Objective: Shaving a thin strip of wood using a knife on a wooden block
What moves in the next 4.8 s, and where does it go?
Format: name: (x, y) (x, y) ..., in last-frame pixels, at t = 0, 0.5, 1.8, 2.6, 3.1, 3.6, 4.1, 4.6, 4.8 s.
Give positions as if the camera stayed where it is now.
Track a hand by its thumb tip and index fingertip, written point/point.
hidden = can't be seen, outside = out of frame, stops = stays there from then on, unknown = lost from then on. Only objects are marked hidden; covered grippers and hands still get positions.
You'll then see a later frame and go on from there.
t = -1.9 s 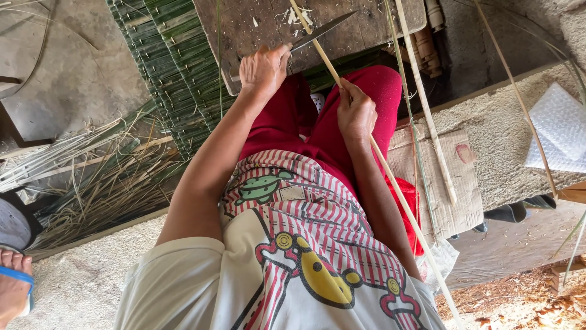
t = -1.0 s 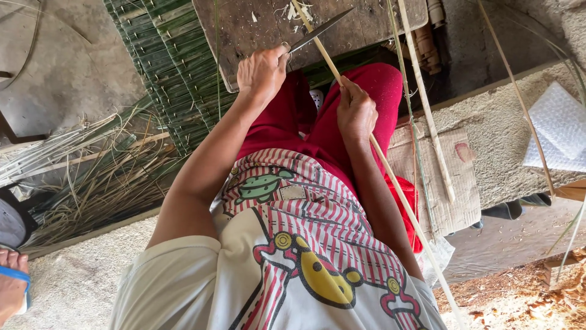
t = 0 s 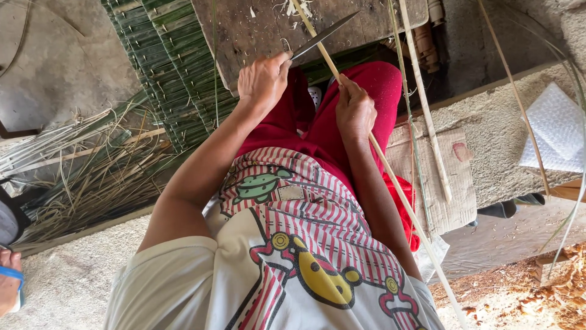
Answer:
long dark-bladed knife: (303, 50) (303, 48) (291, 36) (309, 50) (301, 31) (305, 51) (306, 49) (300, 31) (304, 41)
left hand: (285, 59)/(287, 57) (284, 61)/(286, 59) (275, 45)/(277, 52) (290, 59)/(294, 55) (286, 38)/(287, 40) (285, 64)/(286, 62) (287, 59)/(291, 51) (283, 33)/(284, 36) (285, 47)/(287, 51)

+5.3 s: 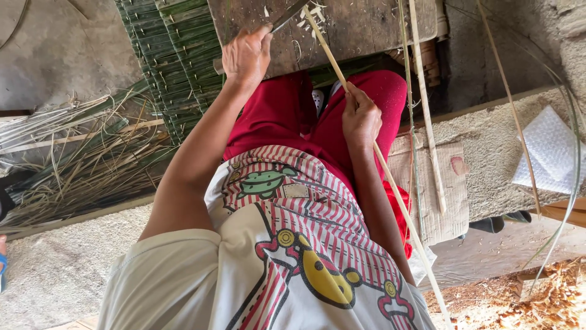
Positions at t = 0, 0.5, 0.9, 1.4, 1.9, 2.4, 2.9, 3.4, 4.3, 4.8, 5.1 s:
long dark-bladed knife: (277, 26) (301, 54) (295, 54) stops
thin pale wood strip: (379, 153) (374, 143) (372, 140) (371, 139) (370, 141) (370, 138) stops
left hand: (267, 31)/(268, 25) (283, 66)/(285, 55) (277, 67)/(279, 57) (276, 72)/(278, 60) (278, 67)/(279, 55) (277, 70)/(278, 59) (278, 70)/(278, 59) (280, 72)/(279, 68) stops

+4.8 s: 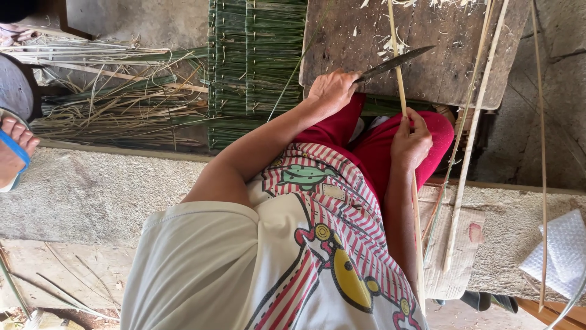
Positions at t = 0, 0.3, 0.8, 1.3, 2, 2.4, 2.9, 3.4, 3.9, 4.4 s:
long dark-bladed knife: (371, 73) (371, 73) (371, 74) (371, 72) (369, 76) (367, 76) (373, 91) (375, 90) (379, 89) (381, 87)
left hand: (353, 84)/(358, 75) (353, 85)/(358, 77) (353, 87)/(358, 80) (353, 85)/(358, 78) (351, 88)/(353, 84) (349, 88)/(352, 82) (359, 97)/(362, 91) (360, 98)/(364, 92) (360, 98)/(366, 91) (366, 91)/(374, 85)

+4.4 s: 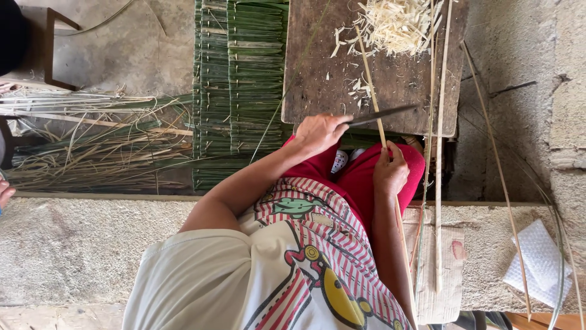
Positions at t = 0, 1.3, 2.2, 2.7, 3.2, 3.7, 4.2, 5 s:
long dark-bladed knife: (357, 121) (355, 128) (358, 135) (362, 124) (360, 123) (359, 120) (369, 114) (367, 111)
left hand: (344, 124)/(350, 119) (339, 135)/(344, 131) (342, 142)/(346, 137) (344, 132)/(351, 125) (345, 129)/(349, 127) (345, 127)/(346, 128) (354, 120)/(351, 121) (354, 116)/(354, 121)

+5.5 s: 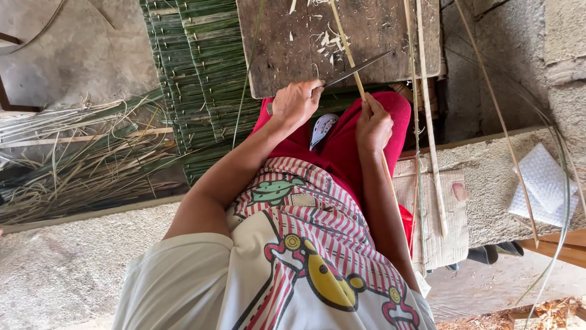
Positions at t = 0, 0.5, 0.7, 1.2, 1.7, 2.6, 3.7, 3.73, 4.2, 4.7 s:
long dark-bladed knife: (333, 81) (335, 76) (338, 71) (330, 59) (327, 77) (331, 76) (332, 76) (333, 77) (283, 27) (274, 57)
left hand: (320, 89)/(322, 90) (322, 85)/(318, 89) (324, 76)/(322, 81) (312, 67)/(314, 67) (314, 88)/(312, 92) (318, 84)/(316, 87) (317, 82)/(321, 75) (314, 81)/(320, 74) (276, 34)/(275, 35) (263, 66)/(263, 59)

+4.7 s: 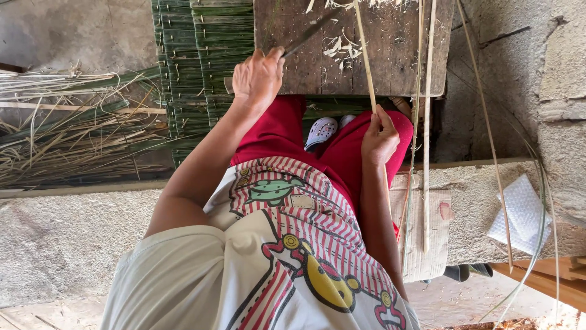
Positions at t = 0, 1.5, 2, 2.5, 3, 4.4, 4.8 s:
long dark-bladed knife: (289, 50) (290, 80) (302, 22) (288, 40) (279, 40) (322, 57) (317, 68)
left hand: (277, 57)/(277, 50) (287, 83)/(285, 87) (290, 26)/(293, 30) (277, 46)/(276, 48) (276, 49)/(277, 46) (321, 65)/(322, 65) (315, 77)/(316, 76)

